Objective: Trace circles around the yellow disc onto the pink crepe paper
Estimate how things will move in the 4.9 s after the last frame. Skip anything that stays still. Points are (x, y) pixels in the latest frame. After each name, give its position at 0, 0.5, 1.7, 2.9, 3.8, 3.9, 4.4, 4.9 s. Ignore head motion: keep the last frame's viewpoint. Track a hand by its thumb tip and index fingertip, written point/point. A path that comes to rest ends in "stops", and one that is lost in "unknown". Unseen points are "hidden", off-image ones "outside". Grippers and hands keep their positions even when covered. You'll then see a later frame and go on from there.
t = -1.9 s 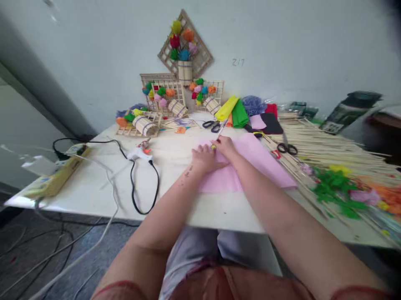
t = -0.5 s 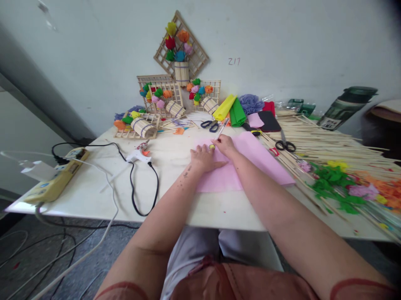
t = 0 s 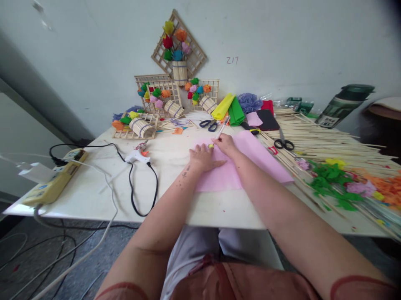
left hand: (224, 160)/(212, 146) (225, 160)/(212, 146) (225, 159)/(212, 146) (214, 153)/(211, 149) stops

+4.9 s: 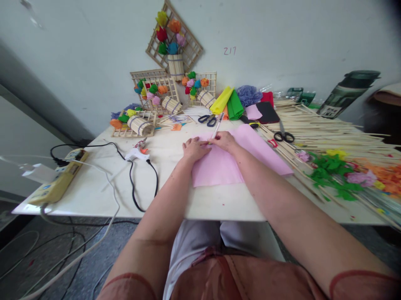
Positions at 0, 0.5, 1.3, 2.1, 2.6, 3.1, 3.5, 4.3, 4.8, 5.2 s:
white pen: (219, 126) (218, 127) (219, 128) (218, 128) (227, 133) (219, 145) (231, 130) (234, 138) (231, 141) (231, 141)
small yellow disc: (209, 142) (209, 142) (209, 142) (209, 142) (209, 142) (210, 141) (217, 129) (219, 135) (217, 139) (216, 140)
left hand: (211, 148)/(208, 143) (211, 148)/(207, 143) (211, 148)/(206, 139) (211, 148)/(207, 143) (211, 149)/(202, 135) (211, 148)/(200, 135) (211, 149)/(200, 135) (216, 147)/(204, 130) (218, 150)/(203, 133) (218, 150)/(204, 136)
right hand: (208, 140)/(211, 141) (209, 140)/(211, 140) (209, 140)/(211, 140) (208, 141)/(211, 141) (214, 137)/(210, 135) (211, 142)/(206, 141) (220, 130)/(216, 128) (221, 136)/(219, 134) (218, 140)/(215, 138) (217, 141)/(215, 139)

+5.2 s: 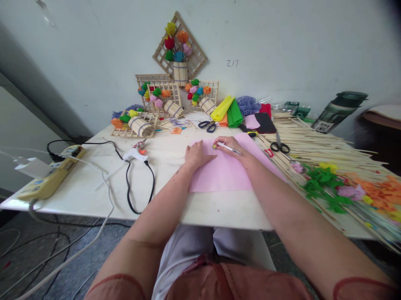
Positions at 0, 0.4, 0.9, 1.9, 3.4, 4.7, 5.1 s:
white pen: (229, 148) (229, 148) (234, 141) (226, 147) (233, 133) (228, 132) (224, 133)
left hand: (216, 156)/(203, 141) (220, 155)/(215, 145) (221, 154)/(217, 147) (222, 154)/(217, 145) (220, 155)/(218, 149) (221, 156)/(216, 148) (224, 160)/(215, 147)
right hand: (216, 147)/(214, 145) (216, 147)/(213, 145) (220, 142)/(218, 141) (217, 146)/(214, 142) (219, 135)/(218, 138) (215, 139)/(215, 142) (214, 144)/(213, 145)

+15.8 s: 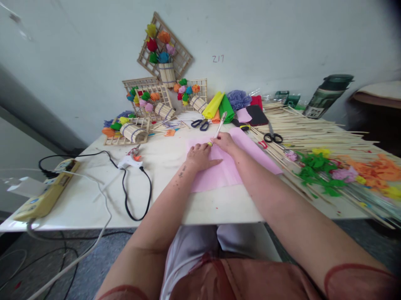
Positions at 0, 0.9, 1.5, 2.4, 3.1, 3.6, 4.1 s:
white pen: (220, 127) (216, 128) (216, 129) (216, 130) (216, 131) (215, 131) (222, 141)
left hand: (222, 158)/(212, 146) (211, 154)/(206, 139) stops

